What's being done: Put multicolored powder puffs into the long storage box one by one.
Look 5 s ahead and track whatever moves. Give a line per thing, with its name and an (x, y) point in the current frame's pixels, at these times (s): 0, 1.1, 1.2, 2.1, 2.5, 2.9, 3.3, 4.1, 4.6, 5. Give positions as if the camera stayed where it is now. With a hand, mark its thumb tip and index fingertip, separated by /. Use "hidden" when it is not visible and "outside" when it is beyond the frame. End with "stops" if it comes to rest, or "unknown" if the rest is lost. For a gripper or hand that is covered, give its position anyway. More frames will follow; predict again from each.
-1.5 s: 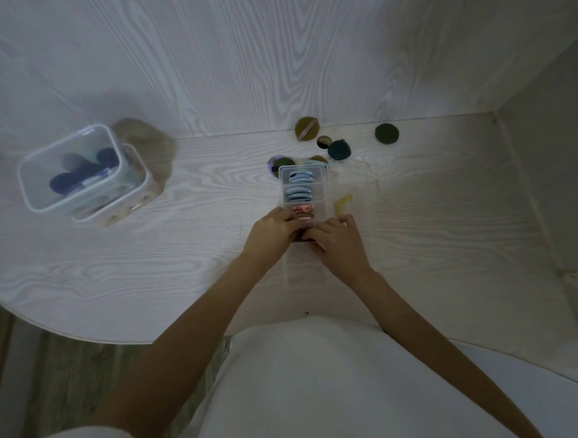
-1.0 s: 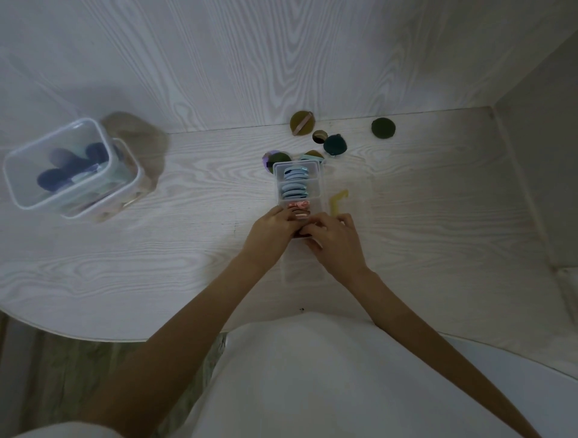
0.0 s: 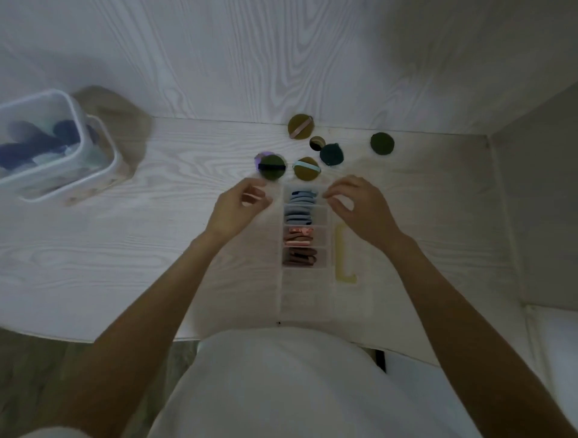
dark green round powder puff: (272, 167) (306, 278) (310, 285) (309, 289) (316, 266) (319, 261) (319, 261) (313, 275) (310, 285) (310, 285)
dark teal teardrop powder puff: (331, 154) (349, 259) (350, 267) (314, 294) (319, 271) stops
dark green round powder puff: (382, 144) (382, 144) (382, 144) (382, 144) (382, 144) (385, 143) (369, 192) (314, 273) stops
left hand: (270, 197)/(265, 185) (304, 279)/(306, 270) (304, 287)/(307, 281) (297, 293)/(304, 285) (298, 269)/(312, 260) (302, 268)/(317, 256) (303, 266)/(317, 255) (308, 286)/(316, 280) (268, 219)/(273, 220) (284, 133)/(279, 121)
right hand: (330, 198)/(325, 195) (348, 256)/(354, 247) (349, 263)/(355, 255) (319, 281)/(314, 277) (372, 178)/(367, 166) (382, 149)/(380, 141) (380, 195)/(377, 185) (326, 270)/(326, 274) (333, 220)/(324, 213) (296, 172)/(305, 151)

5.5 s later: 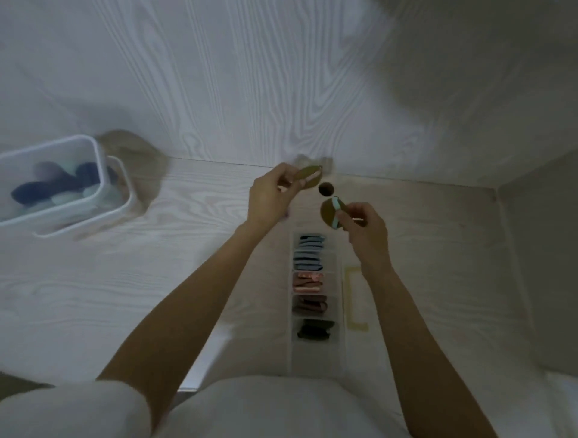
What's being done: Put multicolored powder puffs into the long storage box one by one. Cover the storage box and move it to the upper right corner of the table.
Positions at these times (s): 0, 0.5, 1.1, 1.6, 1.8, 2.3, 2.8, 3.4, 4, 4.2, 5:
long clear storage box with yellow handle: (314, 294) (314, 294) (314, 294) (314, 294) (314, 294) (314, 294) (314, 294) (314, 294) (314, 294) (314, 294) (337, 290)
olive powder puff with tan ribbon: (308, 176) (317, 356) (309, 353) (302, 353) (301, 353) (309, 333) (310, 327) (313, 323) (309, 321) (317, 321) (317, 321)
olive powder puff with light blue ribbon: (334, 212) (355, 321) (326, 358) (308, 355) (309, 359) hidden hidden hidden hidden hidden (337, 340)
purple powder puff: (278, 211) (278, 211) (278, 211) (278, 211) (278, 211) (275, 210) (288, 218) (327, 329) (313, 326) (311, 328) (339, 331)
left hand: (303, 182)/(298, 180) (315, 366)/(314, 355) (300, 383)/(312, 367) (294, 373)/(304, 361) (293, 375)/(296, 359) (296, 347)/(312, 337) (298, 346)/(314, 330) (302, 351)/(320, 337) (303, 351)/(316, 337) (306, 345)/(307, 322) (321, 327)/(310, 298)
right hand: (338, 212)/(342, 211) (364, 324)/(366, 320) (338, 367)/(338, 361) (314, 369)/(314, 372) (318, 356)/(312, 355) (281, 205)/(275, 196) (290, 224)/(290, 221) (328, 331)/(330, 333) (324, 336)/(321, 336) (322, 332)/(318, 332) (420, 326)/(451, 298)

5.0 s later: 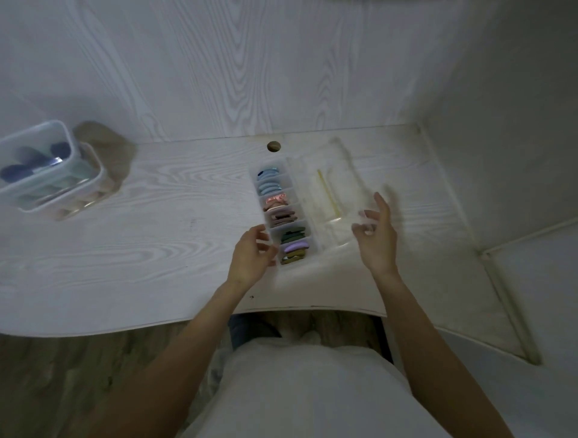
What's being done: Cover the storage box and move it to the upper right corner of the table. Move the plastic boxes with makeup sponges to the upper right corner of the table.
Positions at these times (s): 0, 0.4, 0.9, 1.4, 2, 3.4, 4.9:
long clear storage box with yellow handle: (284, 210) (316, 206) (313, 206) (329, 220) (415, 197) (430, 145) (430, 145)
left hand: (277, 243)/(267, 225) (290, 220)/(290, 224) (299, 206)/(294, 181) (309, 210)/(307, 194) (410, 207)/(389, 181) (326, 173)/(328, 167) outside
right hand: (356, 223)/(376, 194) (322, 253)/(325, 233) (315, 241)/(321, 211) (340, 261)/(347, 222) (401, 233)/(431, 209) (372, 185)/(368, 181) (69, 150)/(87, 150)

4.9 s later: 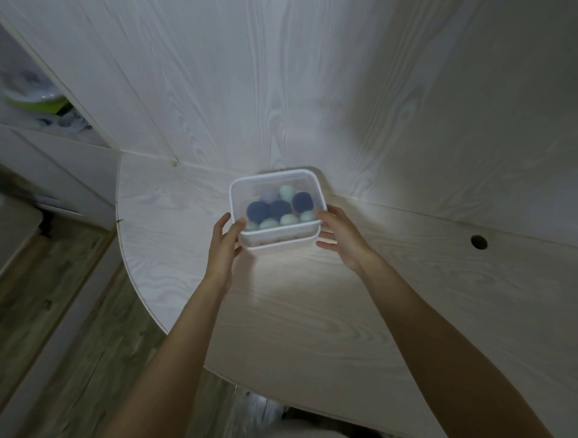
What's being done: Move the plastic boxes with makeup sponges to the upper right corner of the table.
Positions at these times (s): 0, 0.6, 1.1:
stacked plastic boxes of makeup sponges: (277, 210) (545, 290) outside
left hand: (243, 221)/(234, 213) (506, 284)/(488, 266) outside
right hand: (315, 210)/(317, 206) outside outside

